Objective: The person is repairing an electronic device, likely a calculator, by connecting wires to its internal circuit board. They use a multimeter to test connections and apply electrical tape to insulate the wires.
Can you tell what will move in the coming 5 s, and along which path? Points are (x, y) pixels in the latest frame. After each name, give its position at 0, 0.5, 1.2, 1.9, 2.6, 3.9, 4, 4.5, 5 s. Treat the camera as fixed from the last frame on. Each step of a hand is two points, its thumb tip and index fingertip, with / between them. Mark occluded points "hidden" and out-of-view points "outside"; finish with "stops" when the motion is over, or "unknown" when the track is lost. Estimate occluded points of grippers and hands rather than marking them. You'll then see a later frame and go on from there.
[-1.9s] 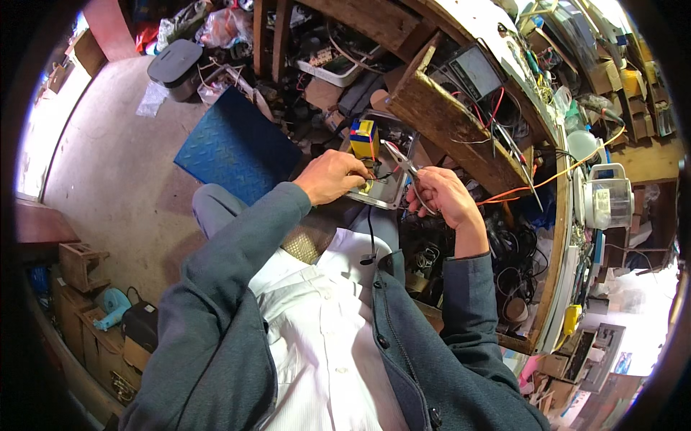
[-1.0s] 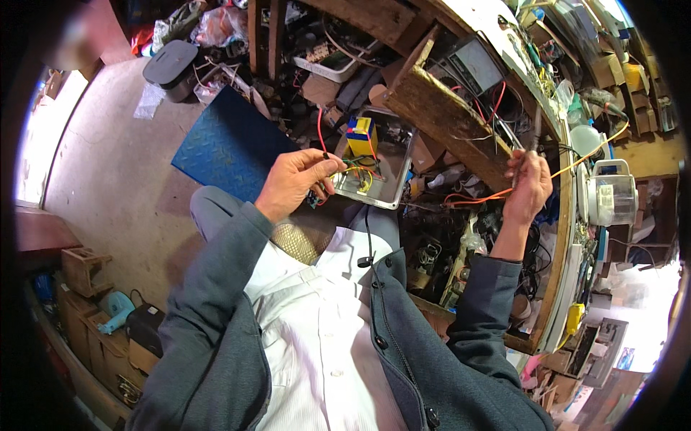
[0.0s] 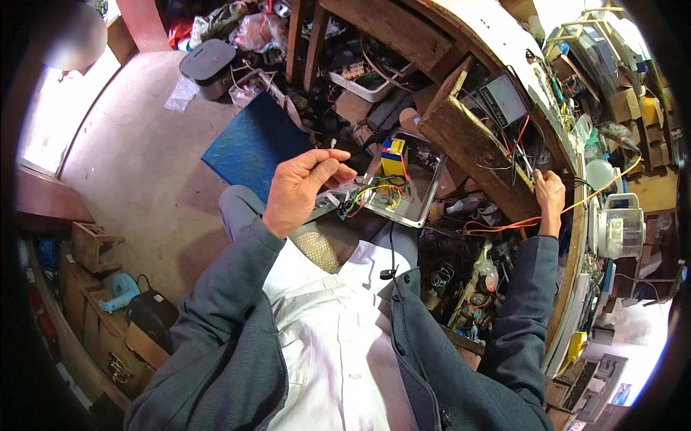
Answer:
short red wire with white connector: (333, 149) (325, 158) (321, 183) (307, 171) (315, 180) (317, 192) (317, 192) (322, 194) (326, 197)
left hand: (333, 162)/(346, 157) (323, 168)/(336, 168) (325, 195)/(334, 195) (312, 183)/(321, 186) (319, 190)/(327, 192) (321, 201)/(330, 203) (321, 203)/(330, 205) (324, 206)/(333, 208) (328, 209)/(337, 211)
right hand: (537, 171)/(544, 180) (510, 171)/(507, 178) (348, 227)/(352, 217) (365, 222)/(369, 194) (527, 124)/(527, 115) (469, 119)/(482, 115) (467, 118)/(479, 113) (470, 110)/(471, 110) (475, 118)/(475, 107)

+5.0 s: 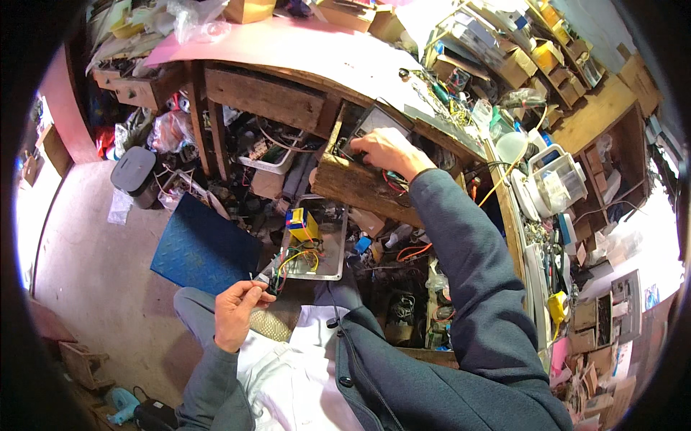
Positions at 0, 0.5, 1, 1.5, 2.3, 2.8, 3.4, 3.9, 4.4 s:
gray test probe with black lead: hidden hidden hidden hidden hidden hidden hidden (458, 172) (309, 264)
red test probe with red lead: hidden hidden hidden hidden hidden hidden hidden (474, 150) (357, 276)
left hand: (256, 288)/(265, 287) (255, 291)/(264, 291) (251, 292)/(260, 291) (251, 285)/(259, 285) (244, 290)/(251, 289) (248, 289)/(255, 290) (255, 280)/(263, 274) (261, 279)/(272, 276) (284, 282)/(292, 278)
right hand: (365, 158)/(362, 148) (365, 155)/(363, 155) (379, 130)/(383, 129) (442, 158)/(443, 159) (426, 158)/(426, 168) (457, 127)/(455, 124) (443, 175)/(447, 172) (465, 144)/(468, 145) (343, 252)/(339, 249)

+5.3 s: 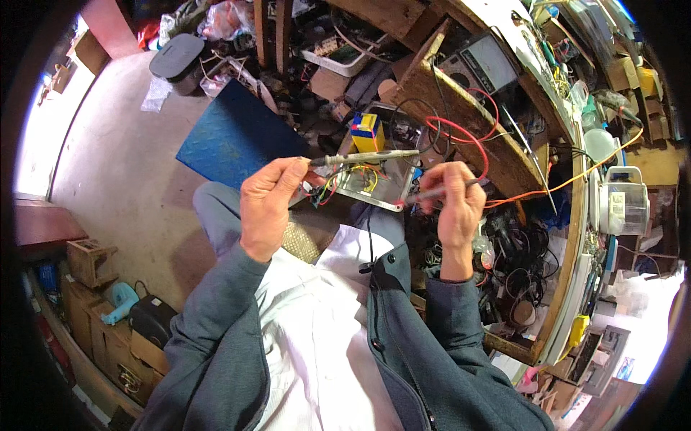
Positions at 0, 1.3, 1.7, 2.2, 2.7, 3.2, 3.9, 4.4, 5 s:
short red wire with white connector: hidden hidden hidden hidden hidden hidden hidden (289, 164) (292, 180)
gray test probe with black lead: (363, 157) (362, 162) (359, 162) (361, 161) (355, 161) (357, 162) (433, 195) hidden hidden
red test probe with red lead: (431, 194) (391, 183) (388, 181) (392, 183) (391, 182) (389, 182) (461, 194) (452, 230) hidden
bundle of yellow, green and red wires: (351, 178) (351, 178) (351, 178) (351, 178) (351, 178) (351, 178) (351, 178) (351, 178) (327, 184)
left hand: (299, 166)/(311, 167) (296, 168)/(309, 172) (290, 170)/(305, 173) (294, 169)/(307, 172) (291, 171)/(305, 171) (292, 171)/(305, 173) (330, 189)/(340, 186) (266, 155)/(277, 146) (266, 169)/(280, 161)
right hand: (452, 166)/(432, 177) (381, 182)/(392, 180) stops

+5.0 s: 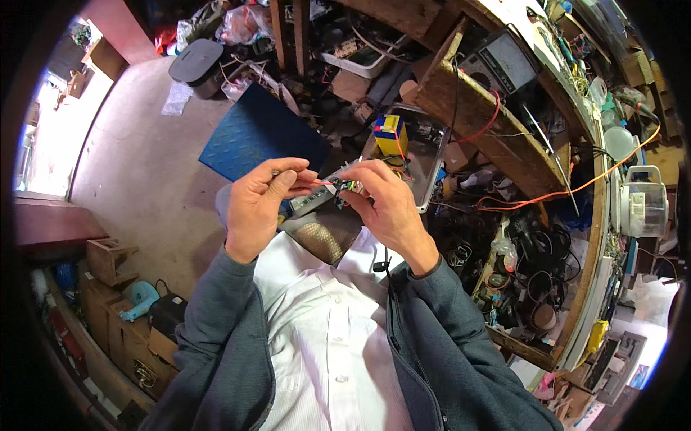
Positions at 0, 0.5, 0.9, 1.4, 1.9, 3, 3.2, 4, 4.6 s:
bundle of yellow, green and red wires: (352, 185) (364, 174) (365, 170) (366, 178) (366, 181) (360, 179) (363, 179) (382, 176) (371, 174)
left hand: (291, 171)/(305, 162) (304, 183)/(318, 167) (323, 199)/(328, 191) (335, 203)/(341, 206) (331, 205)/(332, 197) (342, 226)/(349, 220) (342, 207)/(345, 200) (376, 184)/(379, 187) (361, 183)/(366, 180)
right hand: (352, 192)/(351, 180) (348, 198)/(353, 191) (349, 197)/(353, 188) (348, 201)/(347, 204) (355, 204)/(357, 212) (383, 166)/(383, 173) (379, 165)/(377, 173) (393, 178)/(388, 176) (387, 189)/(379, 181)

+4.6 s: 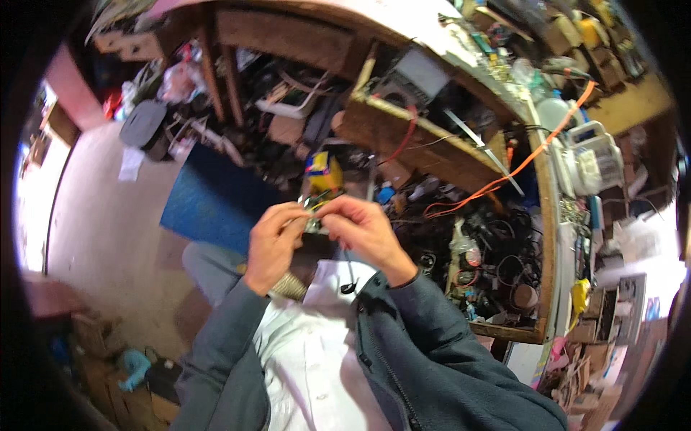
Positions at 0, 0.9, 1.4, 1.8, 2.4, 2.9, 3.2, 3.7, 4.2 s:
metal needle-nose pliers: hidden hidden hidden hidden (520, 105) (299, 234) (290, 242) (292, 248) (292, 254)
short red wire with white connector: hidden (219, 227) (219, 236) (211, 242) (255, 221) (269, 225) (277, 244) hidden hidden
left hand: (303, 220)/(308, 217) (213, 225)/(215, 228) (209, 235)/(213, 240) (200, 243)/(207, 257) (250, 236)/(256, 229) (264, 233)/(268, 227) (272, 249)/(280, 238) (278, 252)/(287, 244) (271, 260)/(286, 255)
right hand: (326, 221)/(318, 216) (412, 168)/(411, 162) (471, 135)/(479, 144) (482, 130)/(486, 139) (526, 115)/(511, 112) (309, 268)/(325, 255) (305, 269)/(314, 258) stops

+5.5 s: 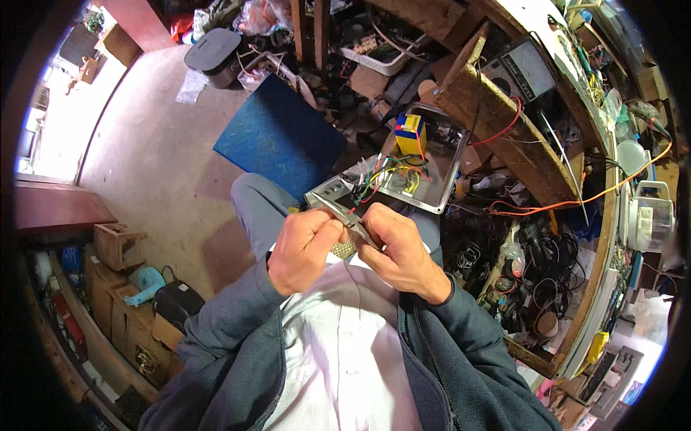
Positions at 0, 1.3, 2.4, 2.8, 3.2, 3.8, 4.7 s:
metal needle-nose pliers: (352, 222) (350, 243) (574, 159) (553, 134) (566, 145) stops
short red wire with white connector: hidden (304, 209) (398, 161) (406, 166) (415, 171) (425, 167) (423, 180)
bundle of yellow, green and red wires: (392, 175) (392, 175) (404, 176) (411, 177) (413, 181) (421, 177) (417, 168)
left hand: (343, 225)/(343, 230) (307, 217)/(313, 230) (389, 169)/(399, 162) (403, 176)/(405, 176) (411, 171)/(410, 175) (420, 170)/(416, 177) (415, 183)/(417, 177)
right hand: (361, 244)/(377, 239) (364, 263)/(366, 254) (569, 166)/(577, 176) (549, 142)/(561, 140) (416, 181)/(421, 174) (445, 168)/(445, 163) (468, 190)/(470, 177)

